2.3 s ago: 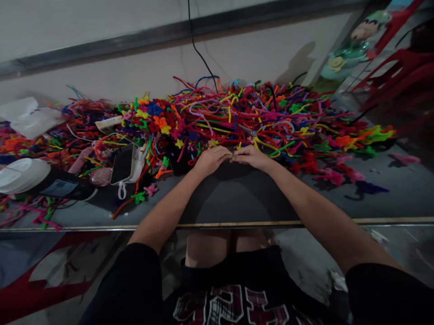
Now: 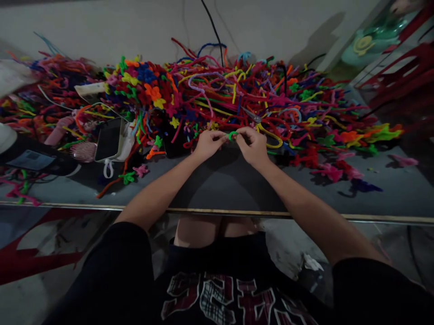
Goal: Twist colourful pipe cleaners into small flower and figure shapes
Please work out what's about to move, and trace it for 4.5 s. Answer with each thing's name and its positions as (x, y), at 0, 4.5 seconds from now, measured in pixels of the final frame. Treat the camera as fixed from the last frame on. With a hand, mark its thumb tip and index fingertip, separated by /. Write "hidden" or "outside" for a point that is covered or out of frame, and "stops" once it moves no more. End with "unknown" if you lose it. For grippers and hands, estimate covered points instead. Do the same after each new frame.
left hand: (231, 136)/(228, 142) (261, 125)/(257, 124)

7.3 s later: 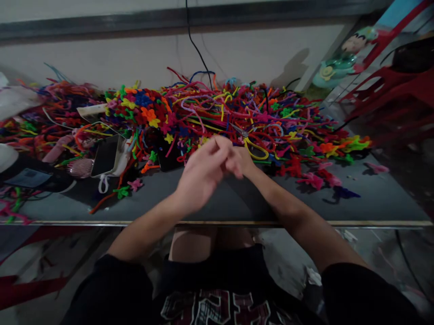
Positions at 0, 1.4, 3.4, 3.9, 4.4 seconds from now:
left hand: (220, 152)/(225, 160) (221, 152)/(223, 150) unknown

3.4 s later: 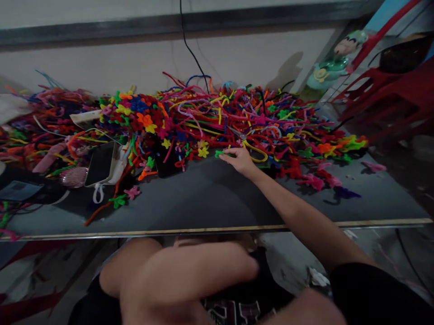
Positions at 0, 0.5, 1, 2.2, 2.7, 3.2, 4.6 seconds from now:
right hand: (219, 157)/(219, 157) (219, 158)/(219, 158) (218, 160)/(217, 159) (222, 157)/(221, 157) (224, 151)/(225, 154) (220, 158)/(222, 160) (225, 158)/(228, 160)

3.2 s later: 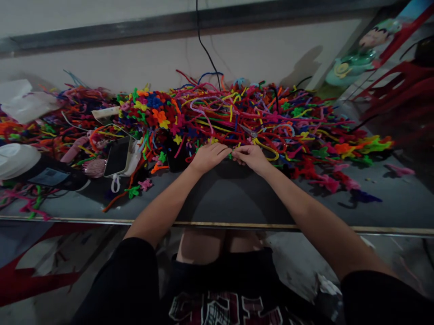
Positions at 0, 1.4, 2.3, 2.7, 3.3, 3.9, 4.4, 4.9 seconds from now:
left hand: (224, 154)/(230, 152) (232, 150)/(231, 154) (228, 146)/(228, 150) (229, 149)/(230, 149) (235, 164)/(234, 162) (232, 154)/(228, 151) (231, 151)/(228, 153) (224, 157)/(233, 156)

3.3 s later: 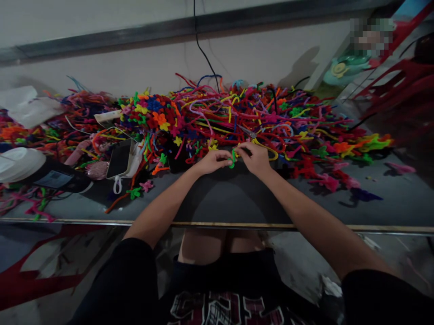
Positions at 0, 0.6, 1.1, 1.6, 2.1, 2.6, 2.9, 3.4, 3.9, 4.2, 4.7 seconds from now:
left hand: (235, 164)/(234, 162) (232, 154)/(228, 152) (231, 152)/(228, 153) (224, 158)/(233, 156) (225, 160)/(230, 163) (228, 163)/(228, 164) (229, 155)/(227, 163) (230, 156)/(232, 155) (231, 152)/(231, 158) (232, 154)/(234, 150) (228, 152)/(230, 151)
right hand: (236, 150)/(235, 150) (234, 153)/(229, 153) (232, 154)/(231, 157) (232, 161)/(235, 165) (232, 165)/(233, 168) (232, 164)/(234, 166) (235, 160)/(232, 161) (237, 157)/(233, 154) (236, 158)/(236, 160) (234, 157)/(232, 158) (241, 151)/(236, 149)

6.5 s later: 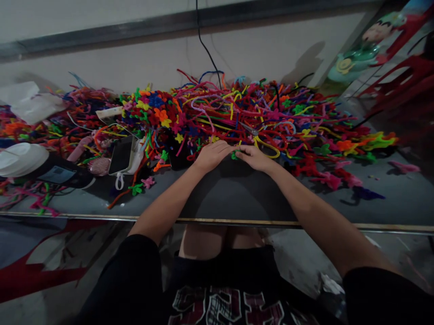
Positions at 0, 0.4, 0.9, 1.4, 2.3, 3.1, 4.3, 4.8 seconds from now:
left hand: (229, 152)/(237, 149) (230, 153)/(237, 152) (229, 155)/(236, 157) (227, 153)/(234, 148) (227, 159)/(236, 157) (231, 155)/(229, 159) (232, 150)/(235, 144) (229, 149)/(231, 148)
right hand: (233, 154)/(231, 156) (234, 158)/(233, 160) (236, 160)/(236, 163) (235, 163)/(236, 165) (235, 161)/(236, 165) (236, 157)/(237, 160) (234, 149)/(233, 153) (236, 150)/(236, 159)

